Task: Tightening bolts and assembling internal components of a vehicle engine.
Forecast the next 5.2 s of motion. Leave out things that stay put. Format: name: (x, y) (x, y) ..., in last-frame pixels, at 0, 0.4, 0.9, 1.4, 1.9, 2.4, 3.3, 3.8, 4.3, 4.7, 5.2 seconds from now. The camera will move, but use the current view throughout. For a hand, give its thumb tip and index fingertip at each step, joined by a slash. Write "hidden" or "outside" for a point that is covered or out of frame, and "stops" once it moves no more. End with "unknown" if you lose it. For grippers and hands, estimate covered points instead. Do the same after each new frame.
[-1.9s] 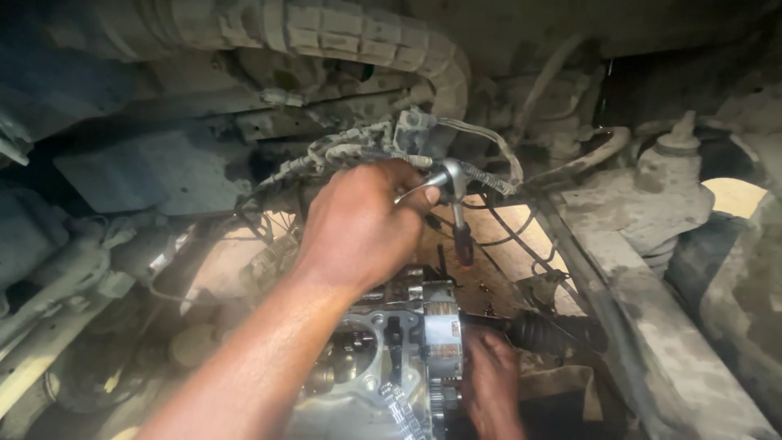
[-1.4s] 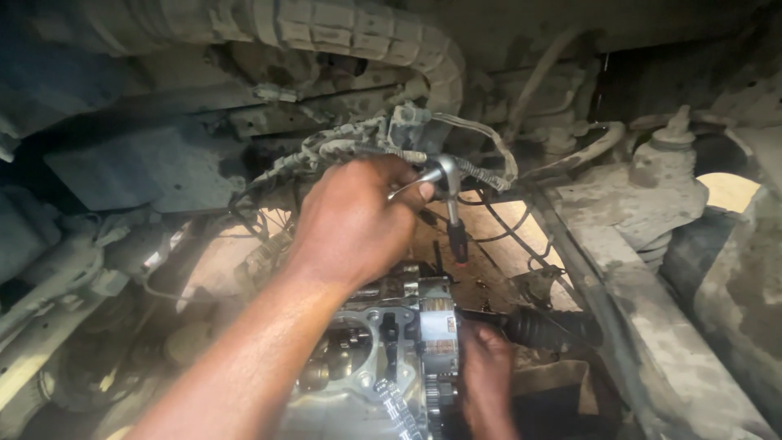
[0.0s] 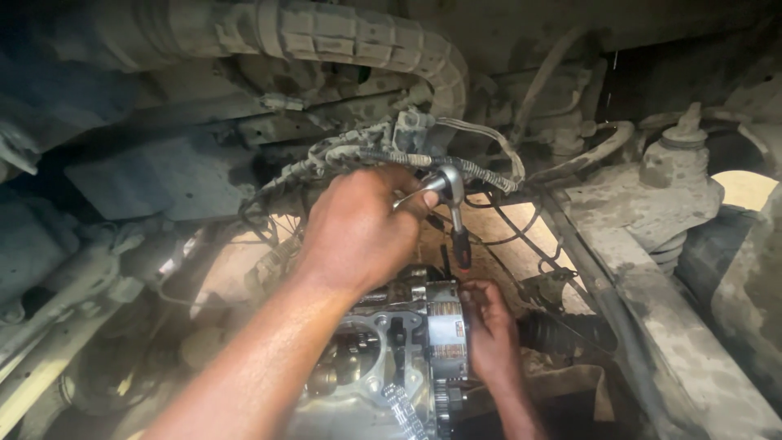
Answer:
right hand: (466, 298)/(461, 290) (465, 299)/(461, 275) (464, 304)/(461, 275) (469, 319)/(466, 275) (470, 306)/(473, 280) (466, 317)/(473, 298) (464, 316)/(470, 300) (469, 320)/(474, 301) (470, 312)/(474, 302) (468, 321)/(475, 299) (476, 309)/(475, 304)

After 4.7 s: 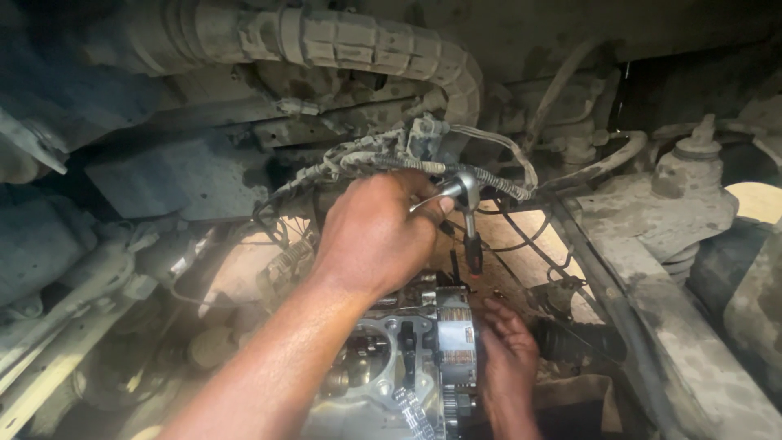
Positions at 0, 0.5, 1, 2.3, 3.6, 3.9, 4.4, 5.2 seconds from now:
right hand: (478, 325)/(485, 304) (486, 313)/(485, 309) (479, 320)/(484, 314) (484, 333)/(483, 312) (477, 313)/(470, 293) (478, 318)/(469, 295) (481, 317)/(473, 294) (485, 321)/(488, 291)

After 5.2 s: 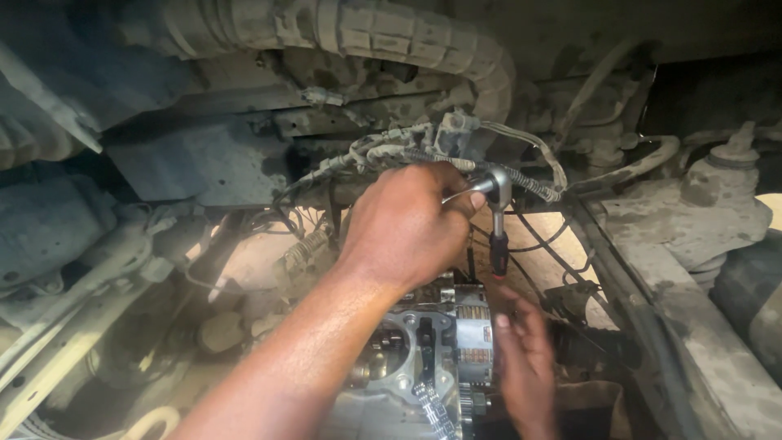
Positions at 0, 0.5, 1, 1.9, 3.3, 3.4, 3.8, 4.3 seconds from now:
right hand: (501, 322)/(505, 292) (499, 323)/(506, 289) (500, 336)/(492, 334) (498, 338)/(506, 321) (497, 339)/(502, 332) (499, 338)/(503, 332) (493, 345)/(504, 319) (500, 343)/(503, 331)

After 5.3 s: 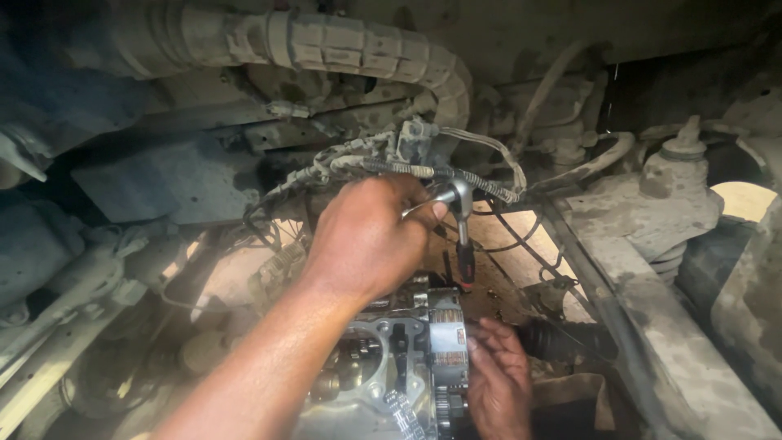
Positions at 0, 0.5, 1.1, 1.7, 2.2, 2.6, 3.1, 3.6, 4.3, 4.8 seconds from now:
ratchet wrench with socket and black-red grip: (463, 216) (465, 218) (465, 221) (492, 254) (504, 283) (546, 305) (509, 302) (511, 308) stops
left hand: (441, 211)/(427, 210) (443, 211)/(429, 207) (445, 214)/(432, 213) (475, 246)/(463, 243) (467, 277)/(484, 270) (518, 306)/(506, 293) (491, 314)/(475, 292) (494, 317)/(480, 291) (504, 314)/(478, 289) (505, 312)/(482, 283)
right hand: (475, 346)/(482, 322) (470, 340)/(478, 335) (470, 345)/(480, 320) (471, 346)/(480, 326) (472, 340)/(482, 329) (524, 324)/(513, 318) (507, 317)/(510, 293) (513, 322)/(513, 299) (506, 323)/(506, 298) (507, 324)/(501, 316)

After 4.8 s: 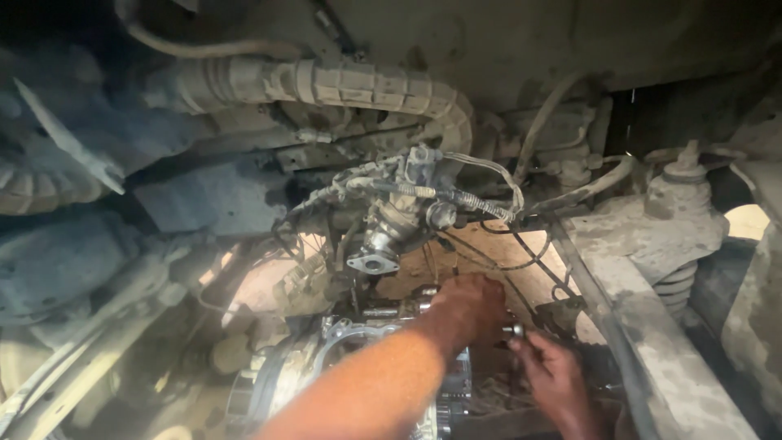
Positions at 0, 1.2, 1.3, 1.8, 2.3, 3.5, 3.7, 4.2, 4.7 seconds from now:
ratchet wrench with socket and black-red grip: (517, 334) (512, 329) (512, 331) (512, 327) (517, 330) (530, 328) (513, 333) (516, 355) (519, 353)
left hand: (510, 332)/(490, 304) (255, 323)/(233, 311) (264, 334)/(241, 318) (261, 327)/(245, 320) (262, 333)/(252, 344) (255, 342)/(249, 363) (255, 340)/(252, 361) (260, 343)/(255, 357) (262, 347)/(256, 366)
right hand: (517, 346)/(512, 338) (514, 340)/(513, 313) (511, 341)/(510, 315) (513, 338)/(504, 336) (513, 343)/(514, 310) (529, 337)/(524, 319) (513, 344)/(509, 327) (521, 355)/(518, 333) (512, 359)/(511, 333)

